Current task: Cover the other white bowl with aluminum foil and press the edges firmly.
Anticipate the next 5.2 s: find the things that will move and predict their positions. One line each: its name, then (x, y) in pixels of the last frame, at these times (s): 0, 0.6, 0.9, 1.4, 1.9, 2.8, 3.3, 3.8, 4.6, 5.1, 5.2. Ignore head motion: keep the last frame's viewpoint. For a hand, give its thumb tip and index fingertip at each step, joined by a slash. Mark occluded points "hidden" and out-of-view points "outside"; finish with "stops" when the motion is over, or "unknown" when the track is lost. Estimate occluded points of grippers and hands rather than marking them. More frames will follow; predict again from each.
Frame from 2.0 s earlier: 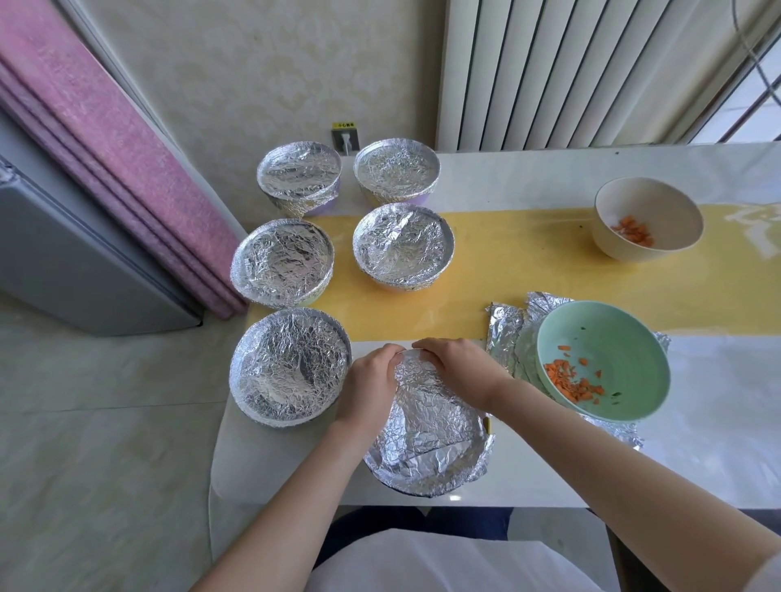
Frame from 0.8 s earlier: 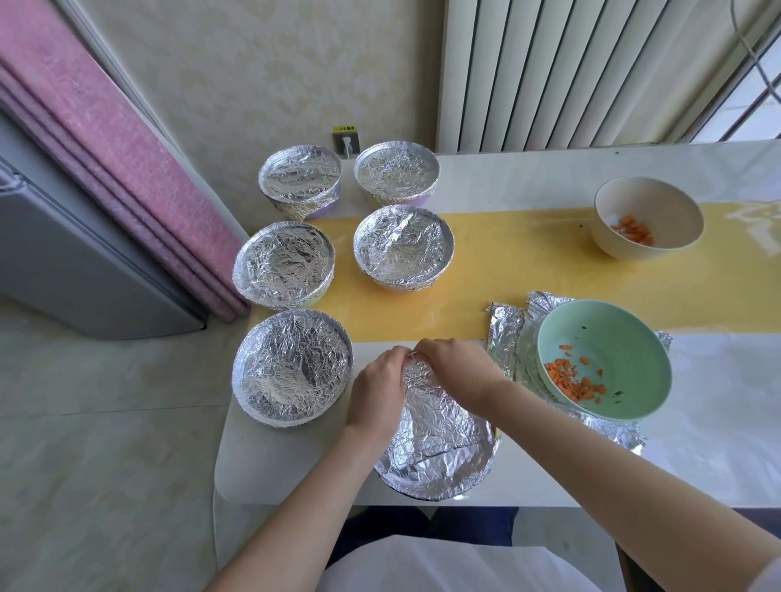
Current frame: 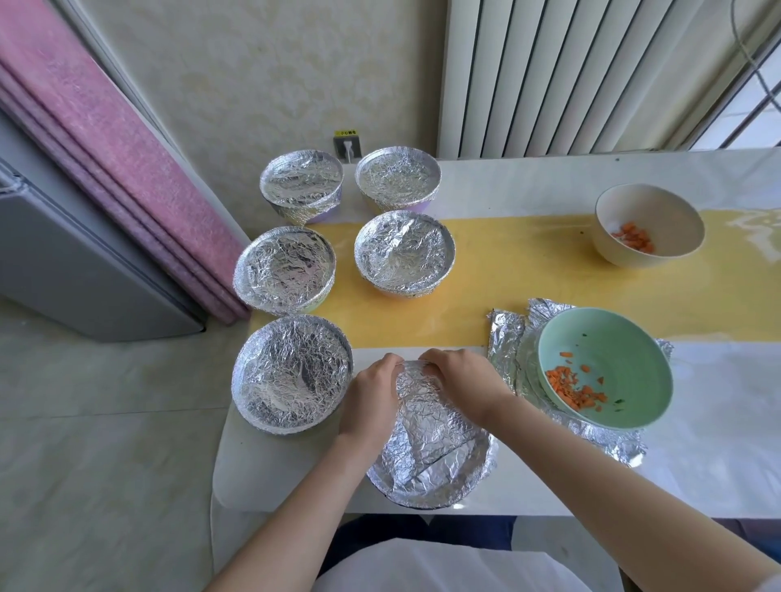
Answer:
foil-covered yellow bowl: (430, 435) (432, 439) (434, 441) (440, 432) (441, 433) (443, 438) (446, 436) stops
left hand: (394, 367)/(399, 360) (401, 365)/(408, 359) (389, 372)/(393, 368) (395, 380)/(398, 358) (407, 358)/(412, 359) (395, 377)/(407, 362) (402, 380)/(409, 359) (396, 379)/(406, 376) (398, 398)/(402, 374) (405, 409)/(404, 379) (403, 411)/(395, 370)
right hand: (432, 362)/(423, 361) (434, 359)/(420, 362) (429, 367)/(430, 377) (433, 358)/(428, 349) (434, 357)/(422, 346) (438, 370)/(423, 360) (434, 372)/(425, 353) (434, 371)/(425, 357) (430, 364)/(413, 357) (429, 385)/(412, 363) (435, 374)/(412, 353)

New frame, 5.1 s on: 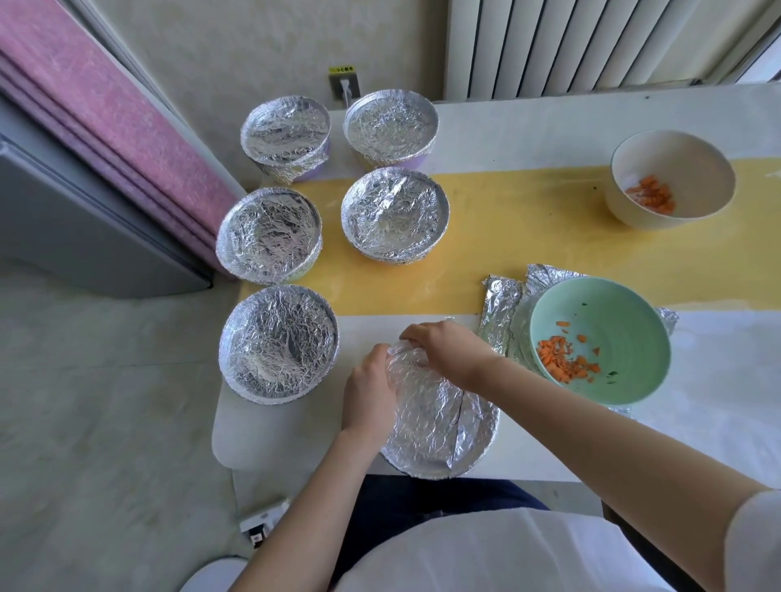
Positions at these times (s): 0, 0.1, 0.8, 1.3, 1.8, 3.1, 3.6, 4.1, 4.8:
left hand: (391, 379)/(391, 350) (389, 382)/(382, 341) (399, 341)/(401, 332) (397, 338)/(402, 333) (400, 344)/(402, 348) (406, 347)/(404, 342) (416, 350)/(406, 336) (417, 348)/(405, 334) (414, 340)/(404, 344)
right hand: (417, 356)/(400, 333) (423, 345)/(400, 323) (428, 328)/(412, 325) (422, 333)/(414, 330) (427, 334)/(411, 333) (418, 339)/(413, 332) (437, 324)/(440, 324) (423, 325)/(418, 326) (419, 331)/(408, 327)

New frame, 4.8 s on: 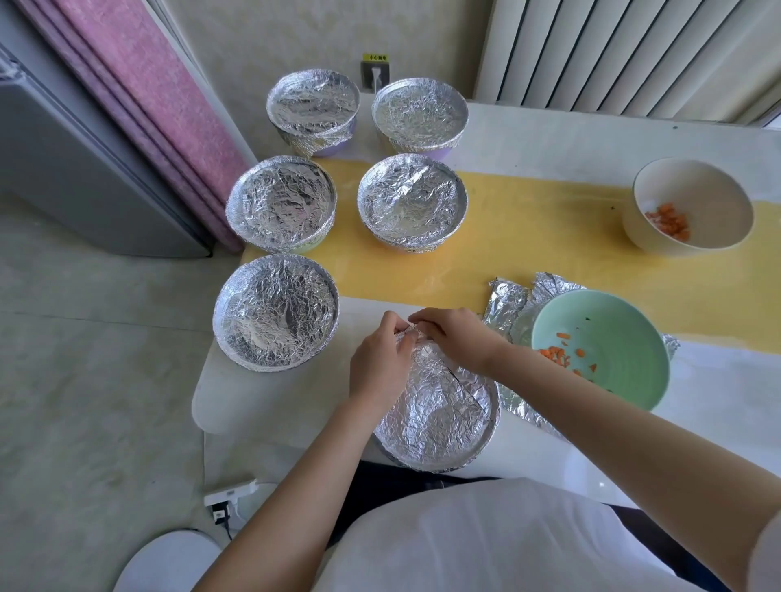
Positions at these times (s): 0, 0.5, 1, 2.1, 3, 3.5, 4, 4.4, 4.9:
right hand: (421, 320)/(410, 315) (414, 327)/(416, 330) (414, 329)/(417, 327) (411, 322)/(408, 325) (421, 333)/(423, 329) (422, 328)/(424, 333) (434, 327)/(423, 318) (441, 330)/(422, 324) (430, 329)/(421, 325)

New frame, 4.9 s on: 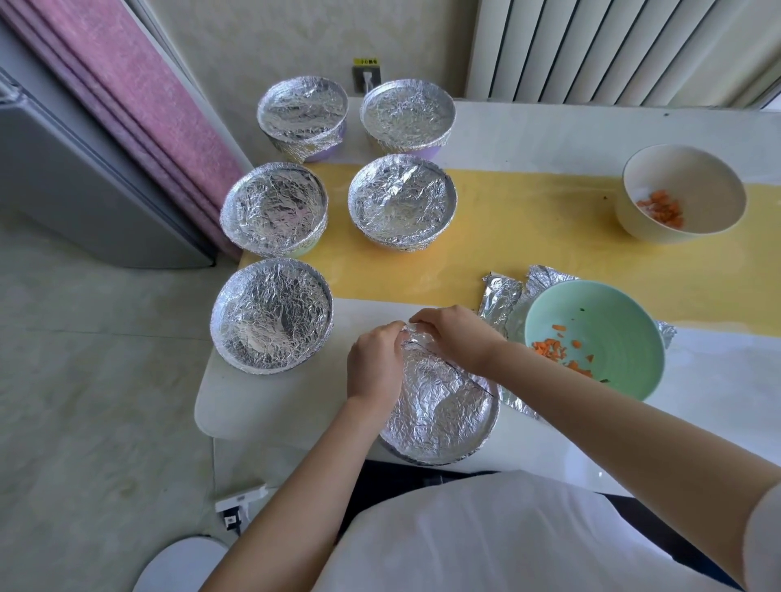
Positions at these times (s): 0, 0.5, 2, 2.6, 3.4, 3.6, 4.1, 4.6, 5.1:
foil-covered yellow bowl: (436, 394) (436, 393) (439, 391) (439, 390) (441, 389) (441, 388) (432, 380) stops
left hand: (401, 330)/(404, 330) (392, 334)/(405, 314) (379, 344)/(399, 319) (380, 345)/(393, 323) (393, 339)/(402, 320) (387, 340)/(400, 318) (364, 348)/(378, 319) (363, 345)/(370, 325) (384, 325)/(397, 308)
right hand: (424, 326)/(415, 323) (442, 329)/(430, 328) (444, 321)/(437, 330) (429, 316)/(425, 314) (462, 323)/(448, 325) (458, 321)/(444, 323) (449, 317)/(454, 339) (456, 316)/(461, 339) (435, 310)/(427, 311)

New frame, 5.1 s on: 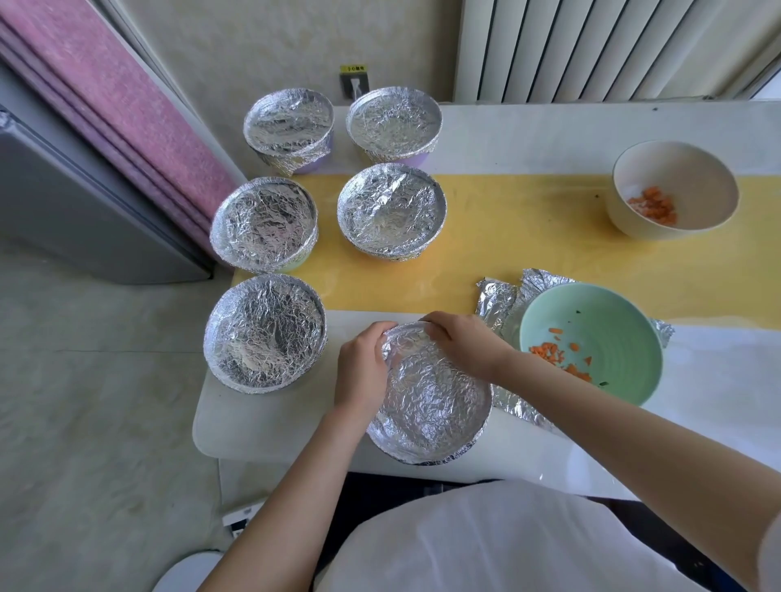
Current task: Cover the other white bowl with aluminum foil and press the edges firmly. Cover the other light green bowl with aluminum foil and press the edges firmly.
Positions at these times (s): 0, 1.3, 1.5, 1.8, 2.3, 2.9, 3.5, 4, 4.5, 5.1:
foil-covered yellow bowl: (427, 393) (448, 285) (451, 207) (464, 154) (480, 111) (495, 128) stops
white bowl with diced carrots: (672, 189) (672, 189) (672, 189) (672, 189) (672, 189) (672, 189) (672, 189) (665, 191) (565, 186) (443, 307)
left hand: (377, 338)/(391, 320) (376, 237)/(391, 208) (371, 169)/(382, 136) (388, 118)/(396, 85) (427, 71)/(427, 57) (422, 154)/(418, 140) (451, 171)/(461, 147) (434, 348)/(460, 313) (401, 324)/(428, 296) (358, 368)/(383, 332)
right hand: (429, 320)/(422, 321) (485, 223)/(483, 206) (510, 199)/(517, 181) (505, 192)/(501, 206) (522, 150)/(504, 153) (531, 154)/(523, 160) (586, 168)/(593, 149) (644, 219)/(626, 207) (560, 244)/(558, 231) (483, 368)/(474, 358)

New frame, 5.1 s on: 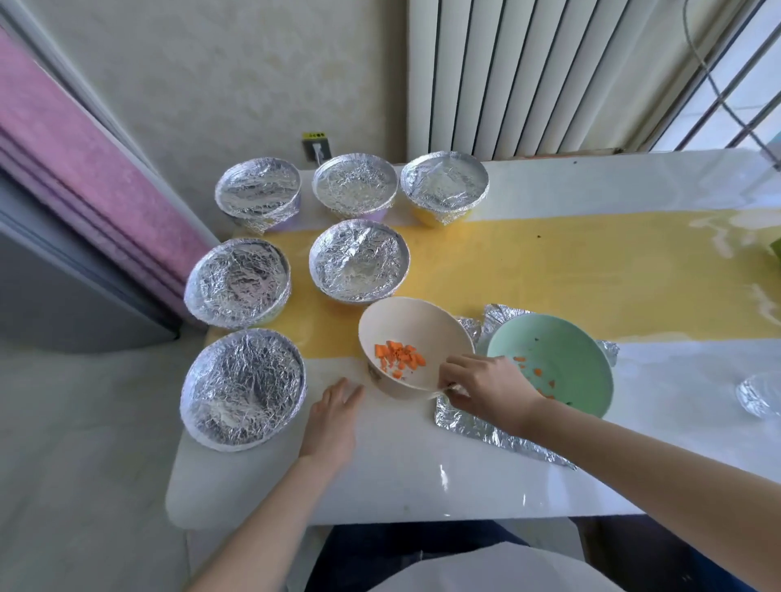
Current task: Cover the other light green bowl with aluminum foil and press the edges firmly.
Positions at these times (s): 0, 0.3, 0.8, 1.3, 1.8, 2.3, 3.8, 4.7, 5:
white bowl with diced carrots: (415, 345) (401, 376) (406, 378) (406, 379) (406, 379) (406, 379) (406, 379) hidden hidden
light green bowl with diced carrots: (550, 369) (550, 369) (550, 369) (540, 374) (547, 383) (574, 377) (549, 381) stops
square aluminum foil sheet: (494, 332) (494, 332) (494, 332) (494, 332) (547, 349) (627, 307) (444, 348) (399, 419) (390, 430)
left hand: (338, 414)/(361, 375) (337, 421)/(346, 389) (357, 374)/(365, 347) (466, 327)/(474, 309) (499, 337)/(479, 312) (502, 270)/(496, 272) (381, 359)/(376, 360) (354, 417)/(328, 408) (350, 408)/(334, 430)
right hand: (458, 400)/(448, 391) (442, 413)/(424, 415) (530, 363)/(520, 326) (615, 372)/(607, 369) (620, 382)/(607, 376) (639, 365)/(621, 360) (471, 307)/(483, 329) (456, 360)/(464, 350) (452, 354)/(460, 365)

